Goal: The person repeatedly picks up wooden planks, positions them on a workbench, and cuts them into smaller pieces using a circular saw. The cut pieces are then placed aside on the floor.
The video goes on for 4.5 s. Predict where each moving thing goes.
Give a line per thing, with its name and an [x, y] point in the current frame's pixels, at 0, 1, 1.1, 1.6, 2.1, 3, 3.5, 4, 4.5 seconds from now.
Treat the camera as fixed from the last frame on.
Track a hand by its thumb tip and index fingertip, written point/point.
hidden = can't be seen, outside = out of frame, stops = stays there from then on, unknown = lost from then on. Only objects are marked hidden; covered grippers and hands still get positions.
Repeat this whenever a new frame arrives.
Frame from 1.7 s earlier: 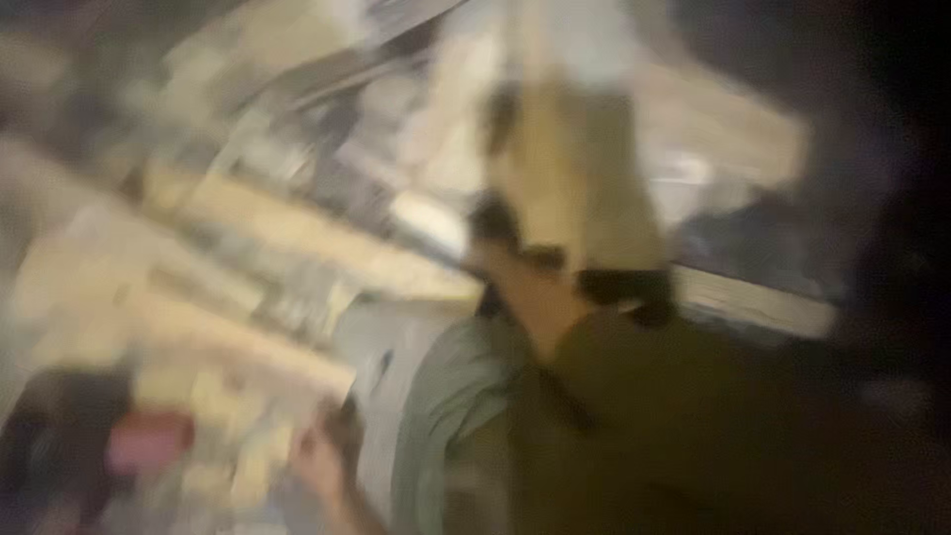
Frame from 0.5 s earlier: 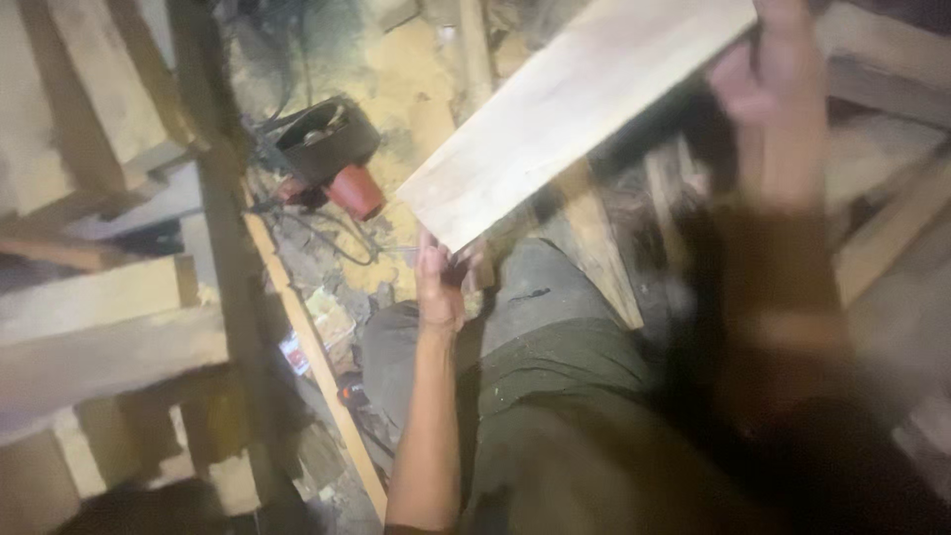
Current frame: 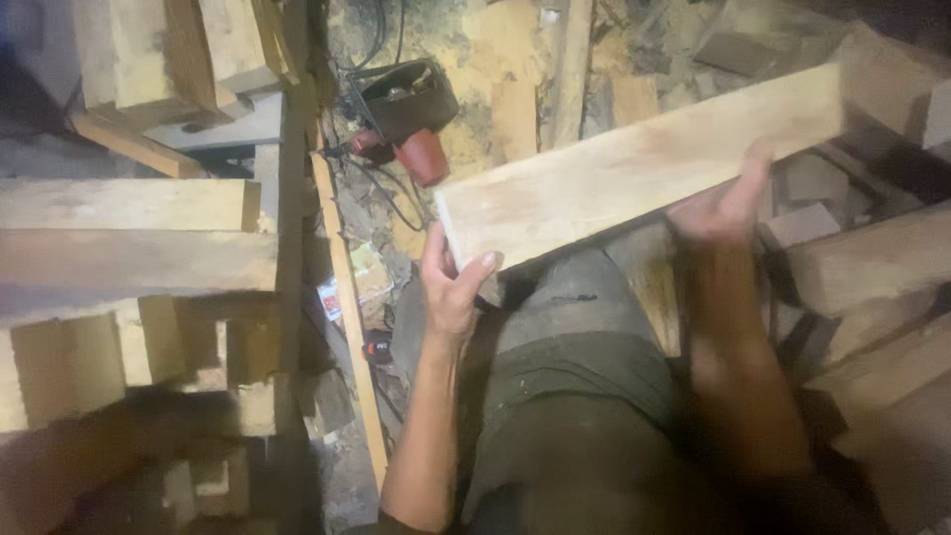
pale wide wooden plank: [642, 166] [670, 162] [658, 157] [694, 123] [572, 142] [592, 141] stops
thin marking pen: hidden [430, 229] [430, 229] [430, 229] [430, 229] [430, 229] [355, 171] [447, 163] [512, 211]
long weathered wooden plank: [156, 52] [156, 52] [156, 52] [156, 52] [156, 52] [156, 52] [156, 52] [156, 52] outside
left hand: [494, 259]/[474, 214] [464, 319]/[436, 280] [462, 324]/[434, 284] [514, 336]/[503, 314] [433, 328]/[426, 316] [422, 319]/[414, 316] [418, 313]/[411, 314] [213, 121]/[159, 106] [165, 61]/[80, 46]
right hand: [773, 150]/[719, 109] [741, 147]/[714, 130] [734, 138]/[712, 127] [628, 57]/[642, 48] [526, 127]/[542, 109] [463, 210]/[465, 190] [450, 230]/[451, 221] [522, 244]/[527, 239] [556, 278]/[564, 277]

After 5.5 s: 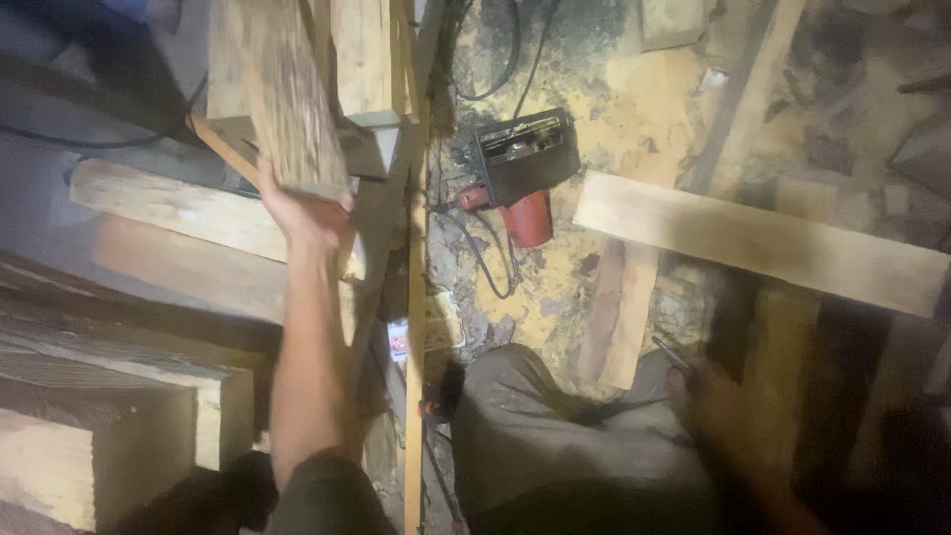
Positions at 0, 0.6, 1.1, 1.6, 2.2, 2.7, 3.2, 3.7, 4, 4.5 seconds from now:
short two-tone wooden plank: [627, 297] [627, 297] [627, 297] [627, 297] [627, 297] [654, 288] [652, 317] [743, 278] [832, 239] [784, 235]
thin marking pen: [672, 355] [689, 354] [683, 356] [667, 349] [705, 365] [724, 346] [752, 310] outside outside outside
long weathered wooden plank: [290, 82] hidden hidden hidden hidden outside stops
right hand: [673, 377]/[682, 373] [692, 379]/[700, 358] [686, 375]/[700, 376] [681, 375]/[686, 364] [706, 381]/[710, 367] [723, 362]/[727, 358] [758, 315]/[762, 316] [929, 309]/[936, 309] outside/[938, 316] outside/[937, 310]

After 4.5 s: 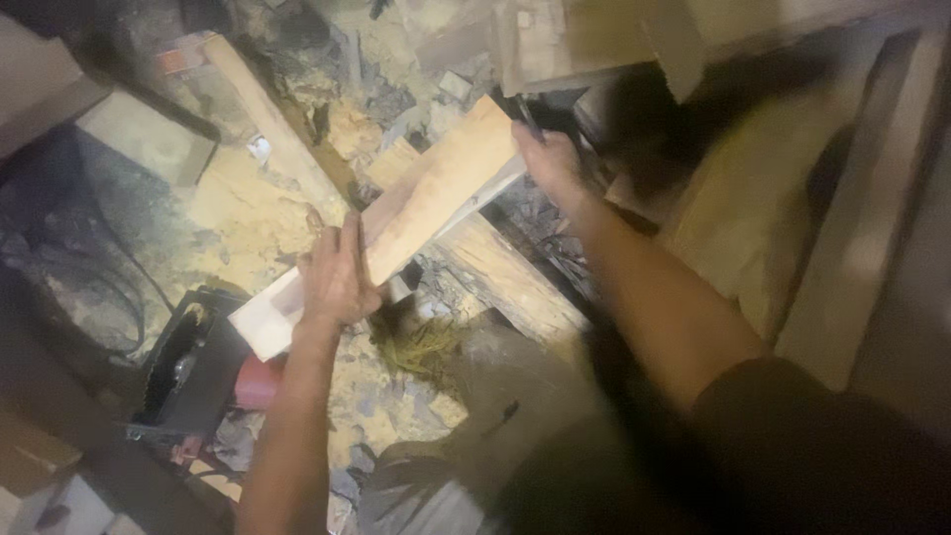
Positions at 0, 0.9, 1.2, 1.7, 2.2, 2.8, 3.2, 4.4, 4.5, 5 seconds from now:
short two-tone wooden plank: [409, 211] [407, 215] [410, 221] [362, 249] [258, 321] stops
thin marking pen: [530, 120] [537, 109] [540, 106] [453, 127] [211, 294] [259, 259] [245, 270] hidden hidden [246, 307]
left hand: [381, 287]/[353, 207] [376, 288]/[351, 212] [386, 294]/[349, 218] [396, 407]/[345, 380] [377, 450]/[318, 436] [402, 421]/[352, 407] [398, 437]/[352, 422] [378, 424]/[333, 415] stops
right hand: [518, 128]/[521, 151] [527, 129]/[535, 152] [525, 123]/[535, 145] [444, 163]/[456, 160] [212, 314]/[247, 312] [229, 333]/[243, 310] [257, 313]/[268, 285] [260, 317]/[271, 308] [258, 317]/[268, 307] [246, 314]/[253, 301]

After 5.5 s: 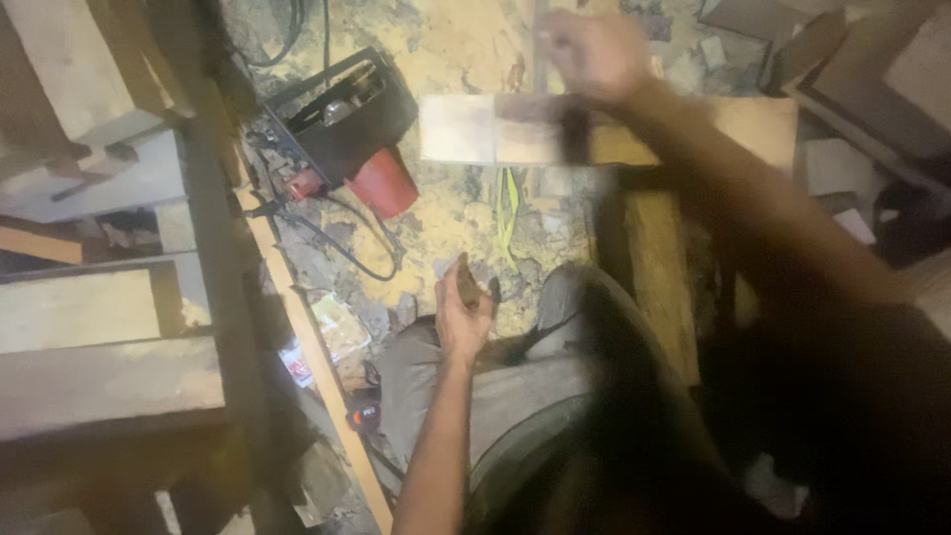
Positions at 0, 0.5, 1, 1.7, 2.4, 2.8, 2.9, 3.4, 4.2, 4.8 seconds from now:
pale wide wooden plank: [456, 129] [456, 129] [456, 129] [627, 128] [627, 104] [636, 96] [631, 116] [623, 115] [594, 113] [621, 107]
short two-tone wooden plank: [632, 132] [664, 132] [653, 258] [654, 250] [654, 250] [654, 250] [654, 250] [635, 261] [319, 411] [314, 399]
thin marking pen: [542, 52] [575, 124] [607, 192] [621, 81] [634, 44] [647, 36] [640, 51] [622, 52] hidden hidden
left hand: [484, 293]/[457, 257] [490, 294]/[462, 259] [488, 292]/[457, 261] [312, 257]/[300, 247] [278, 204]/[303, 197] [506, 240]/[438, 199] [550, 270]/[513, 206] [556, 264]/[586, 214] [352, 516]/[274, 503] [336, 419]/[295, 424]
right hand: [545, 42]/[552, 42] [619, 178]/[627, 138] [609, 285]/[598, 216] [596, 175]/[619, 99] [596, 94]/[627, 64] [602, 88]/[625, 78] [601, 91]/[622, 77] [589, 96]/[617, 78] [586, 103]/[599, 106] [596, 88]/[611, 105]

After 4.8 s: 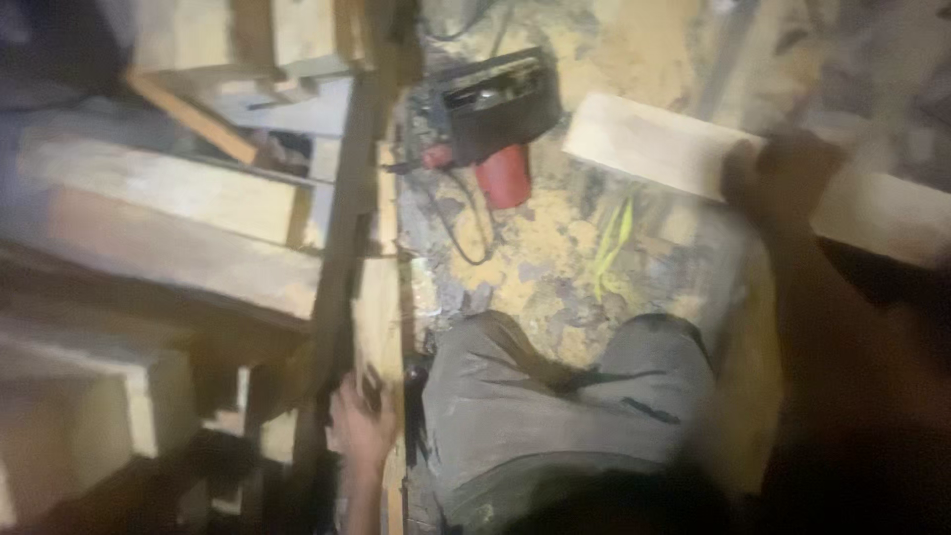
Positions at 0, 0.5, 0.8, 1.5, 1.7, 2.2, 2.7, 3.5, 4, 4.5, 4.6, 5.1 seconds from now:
pale wide wooden plank: [773, 178] [773, 169] [788, 154] [776, 140] [809, 154] [828, 168] [831, 171] stops
short two-tone wooden plank: [377, 357] [537, 274] stops
red and grey circular saw: [490, 123] [490, 123] [501, 106] [517, 108] [516, 109] [582, 22] [653, 164] [641, 194] [635, 197] [633, 196] [635, 196] [634, 185]
left hand: [391, 381]/[357, 372] [416, 167]/[440, 175] [424, 124]/[428, 148] [459, 111]/[472, 122] [455, 100]/[477, 118] [526, 24]/[516, 17] [589, 195]/[594, 148] [585, 234]/[583, 214] [580, 235]/[572, 217] [582, 236]/[580, 219] [583, 236]/[578, 220] [582, 230]/[579, 211]
right hand: [749, 150]/[761, 171] [749, 157]/[763, 172] [764, 133]/[784, 127] [756, 127]/[775, 119] [766, 129]/[785, 119] [772, 139]/[795, 138] [766, 148]/[793, 144] stops

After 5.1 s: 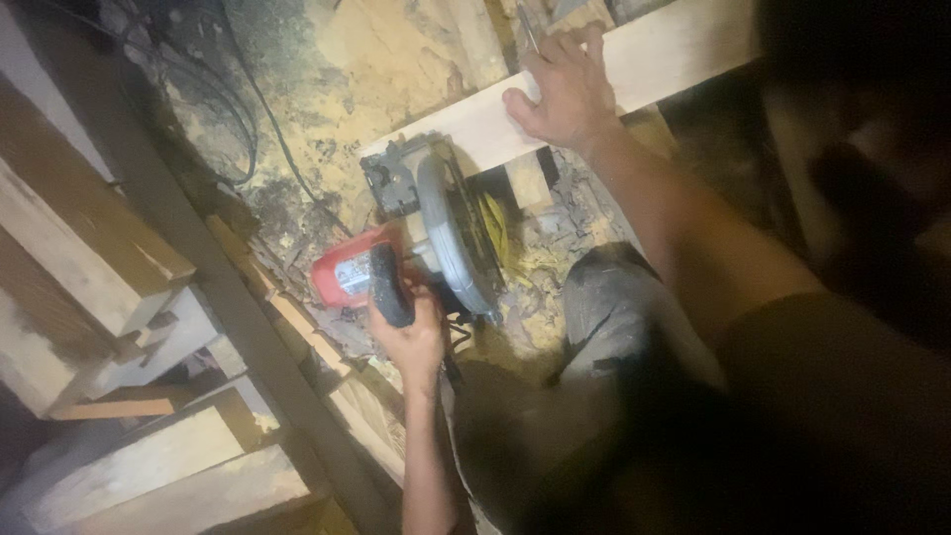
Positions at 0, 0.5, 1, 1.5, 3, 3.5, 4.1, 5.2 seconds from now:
pale wide wooden plank: [562, 92] [567, 93] [570, 91] [568, 91] [591, 88] [602, 87] [586, 77] [586, 77]
red and grey circular saw: [415, 242] [410, 233] [407, 226] [399, 216] [383, 182] [361, 168] [315, 307] [317, 246]
left hand: [423, 293]/[407, 282] [419, 282]/[405, 269] [414, 277]/[401, 265] [407, 262]/[393, 253] [388, 221]/[374, 209] [366, 197]/[346, 183] [311, 346]/[264, 321] [286, 293]/[292, 298]
right hand: [511, 99]/[530, 67] [512, 99]/[530, 66] [516, 99]/[532, 64] [514, 101]/[532, 73] [515, 106]/[533, 75] [515, 101]/[536, 69] [463, 90]/[489, 60] unknown

